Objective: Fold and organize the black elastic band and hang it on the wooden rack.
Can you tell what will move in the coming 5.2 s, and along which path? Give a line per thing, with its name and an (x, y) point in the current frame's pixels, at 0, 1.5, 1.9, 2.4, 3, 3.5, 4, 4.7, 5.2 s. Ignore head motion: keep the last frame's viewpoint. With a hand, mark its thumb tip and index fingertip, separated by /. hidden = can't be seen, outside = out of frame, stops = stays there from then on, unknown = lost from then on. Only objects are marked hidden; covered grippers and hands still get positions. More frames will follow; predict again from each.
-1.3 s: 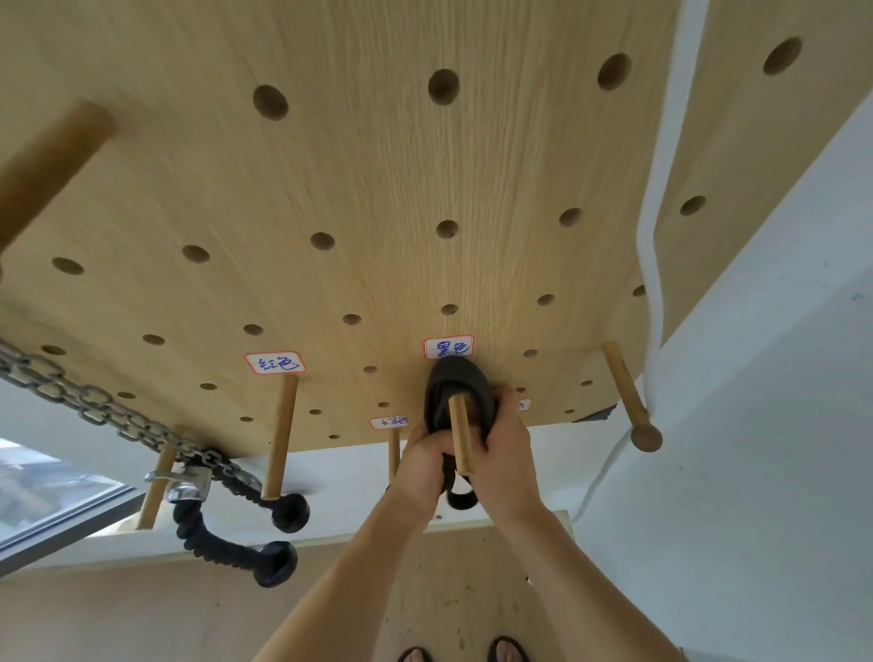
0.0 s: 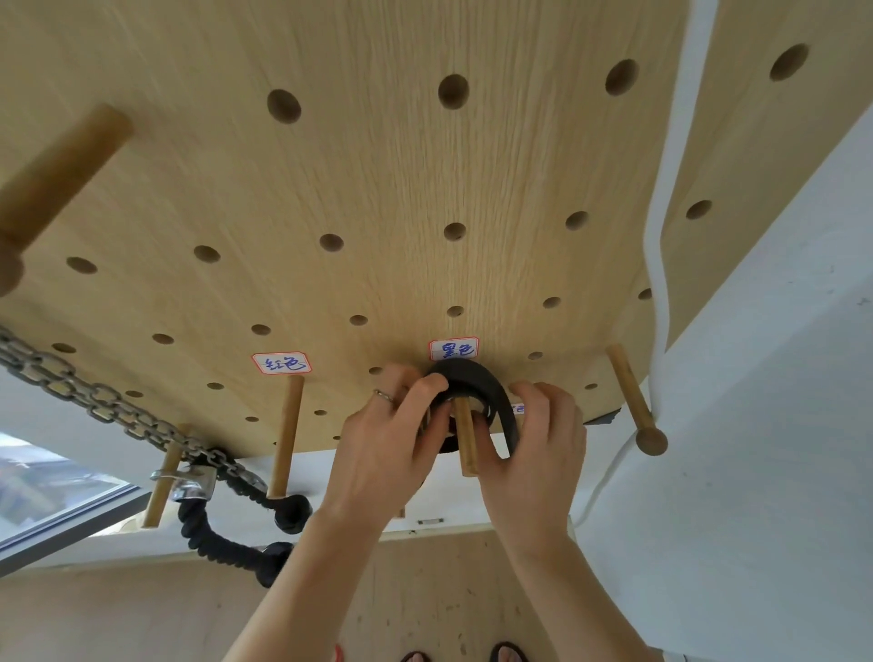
left hand: (443, 404)/(439, 383) (442, 379)/(446, 354) (437, 377)/(440, 358) (422, 382)/(427, 373) (448, 434)/(412, 409) (466, 459)/(455, 457) (462, 432)/(467, 422) (402, 419)/(393, 421) (407, 432)/(401, 427)
right hand: (479, 411)/(515, 388) (480, 382)/(482, 358) (484, 373)/(485, 360) (492, 380)/(489, 368) (476, 444)/(502, 418) (479, 441)/(500, 415) (509, 421)/(510, 417) (441, 438)/(445, 431) (425, 428)/(434, 439)

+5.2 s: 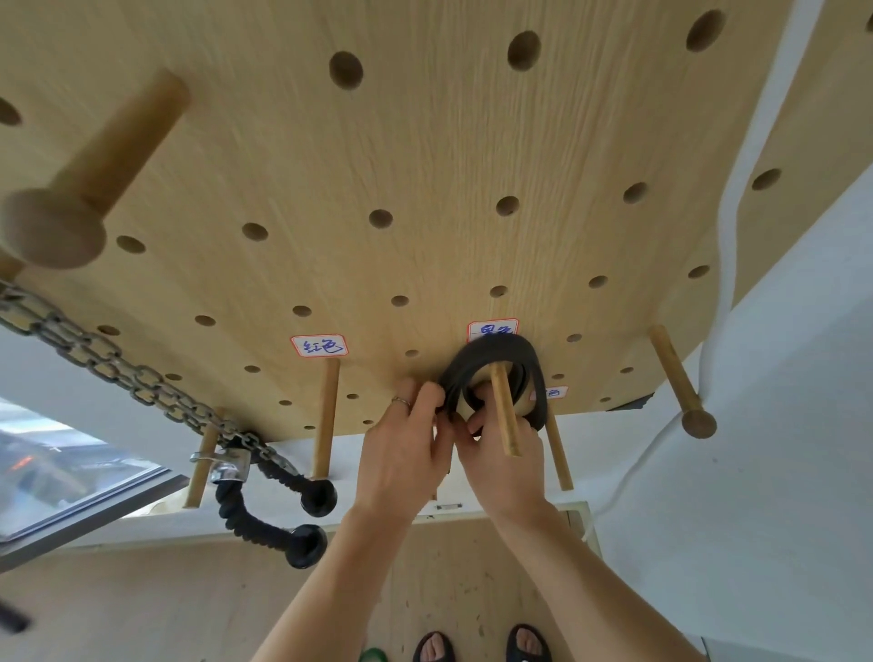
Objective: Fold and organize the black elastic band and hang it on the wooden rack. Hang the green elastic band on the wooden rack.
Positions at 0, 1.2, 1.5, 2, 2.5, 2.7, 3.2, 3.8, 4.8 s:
left hand: (440, 415)/(435, 410) (441, 430)/(443, 413) (435, 426)/(436, 404) (441, 416)/(424, 411) (448, 399)/(434, 397) (447, 393)/(438, 397) (464, 378)/(454, 376) (450, 426)/(431, 436) outside
right hand: (457, 412)/(466, 423) (476, 416)/(488, 405) (460, 417)/(479, 410) (454, 425)/(467, 429) (459, 419)/(468, 419) (461, 418)/(467, 413) (511, 410)/(517, 411) (504, 451)/(511, 454) outside

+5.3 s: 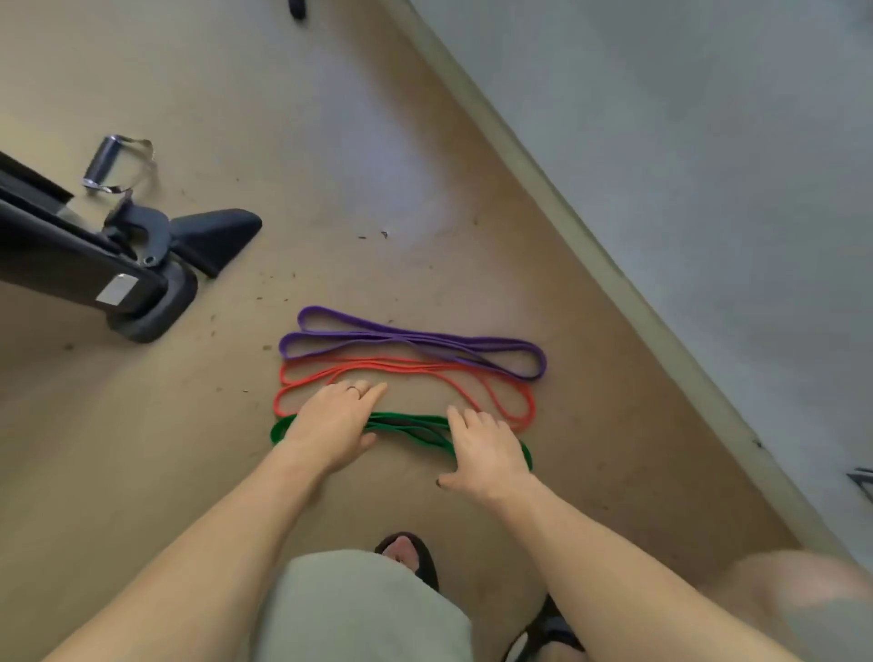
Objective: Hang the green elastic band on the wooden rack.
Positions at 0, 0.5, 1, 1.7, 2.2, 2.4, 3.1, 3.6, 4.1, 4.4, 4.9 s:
green elastic band: (406, 427) (418, 432) (470, 429) hidden hidden hidden hidden hidden hidden hidden hidden
left hand: (379, 430)/(386, 376) (388, 444)/(403, 423) (480, 479)/(484, 394) unknown
right hand: (434, 472)/(450, 399) (450, 435)/(440, 418) (578, 451)/(585, 424) unknown

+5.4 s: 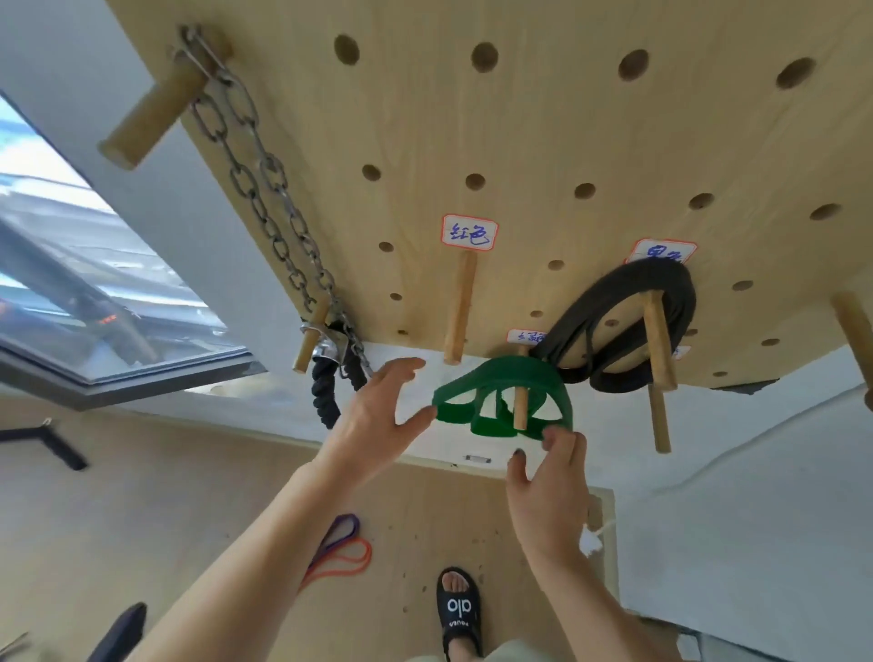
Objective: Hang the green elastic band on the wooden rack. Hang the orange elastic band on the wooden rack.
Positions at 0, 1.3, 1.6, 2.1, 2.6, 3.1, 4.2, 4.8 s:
orange elastic band: (338, 560) (338, 560) (322, 572) (324, 572) (319, 583) (321, 505) (469, 365) (456, 334)
left hand: (432, 407)/(423, 364) (287, 603)/(283, 588) (295, 606)/(293, 594) (298, 605)/(295, 594) (268, 606)/(264, 606) (237, 567)/(223, 573) (425, 406)/(434, 384) (419, 334)/(421, 329)
right hand: (511, 453)/(537, 432) (313, 568)/(310, 559) (319, 578)/(315, 574) (310, 587)/(303, 580) (276, 597)/(284, 592) (254, 554)/(262, 554) (459, 394)/(466, 404) (461, 329)/(457, 333)

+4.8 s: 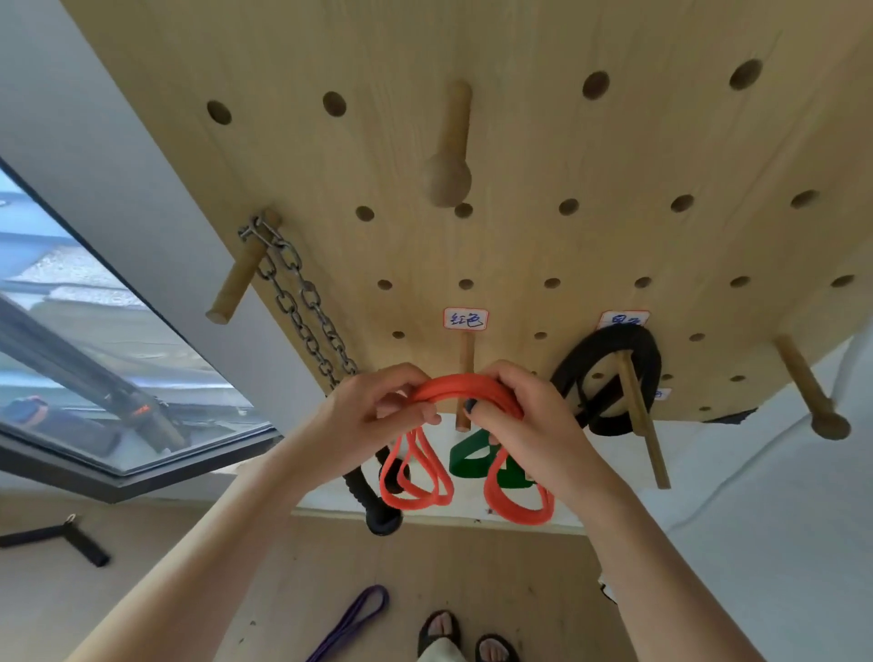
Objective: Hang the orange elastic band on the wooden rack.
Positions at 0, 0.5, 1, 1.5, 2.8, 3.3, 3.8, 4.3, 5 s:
orange elastic band: (464, 393) (445, 361) (442, 336) (468, 336) (474, 335) (487, 346) stops
left hand: (433, 409)/(435, 404) (424, 371)/(429, 363) (421, 347)/(420, 339) (425, 352)/(430, 332) (459, 333)/(475, 328) stops
right hand: (467, 402)/(464, 406) (471, 378)/(460, 375) (467, 349)/(470, 331) (486, 342)/(498, 340) (478, 352)/(494, 340) (463, 371)/(511, 384) (490, 388)/(497, 390) (478, 380)/(487, 382) (486, 388)/(510, 395)

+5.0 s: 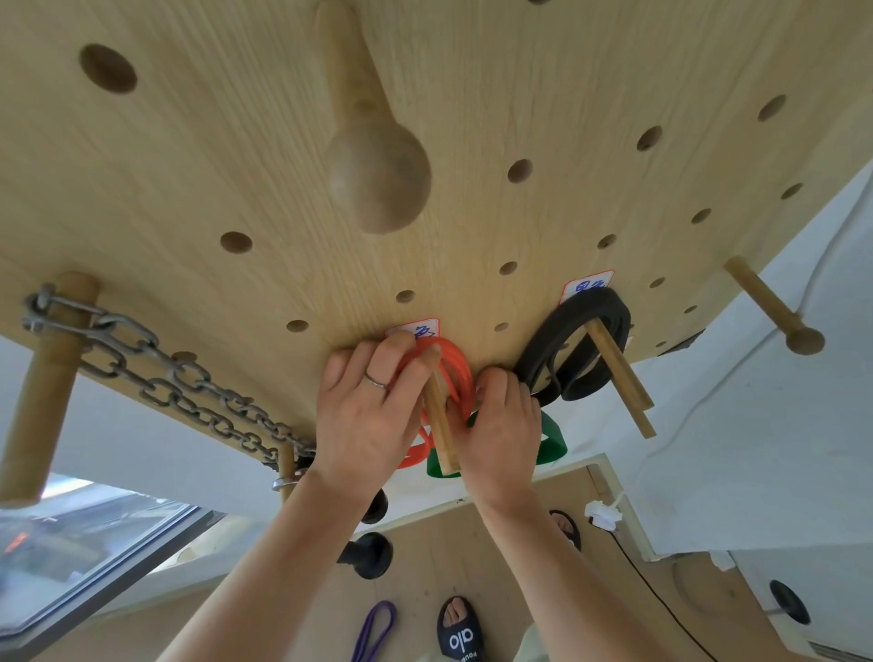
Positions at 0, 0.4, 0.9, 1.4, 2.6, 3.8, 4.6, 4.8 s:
left hand: (410, 356)/(428, 342) (415, 355)/(428, 343) (412, 355)/(429, 343) (415, 363)/(428, 343) (469, 469)/(465, 434) (403, 379)/(380, 373) (382, 372)/(378, 358) (386, 374)/(377, 361)
right hand: (450, 393)/(479, 394) (445, 400)/(474, 410) (459, 400)/(478, 405) (442, 402)/(482, 409) (468, 405)/(485, 404) (442, 389)/(481, 373) (456, 373)/(472, 376) (448, 376)/(471, 377)

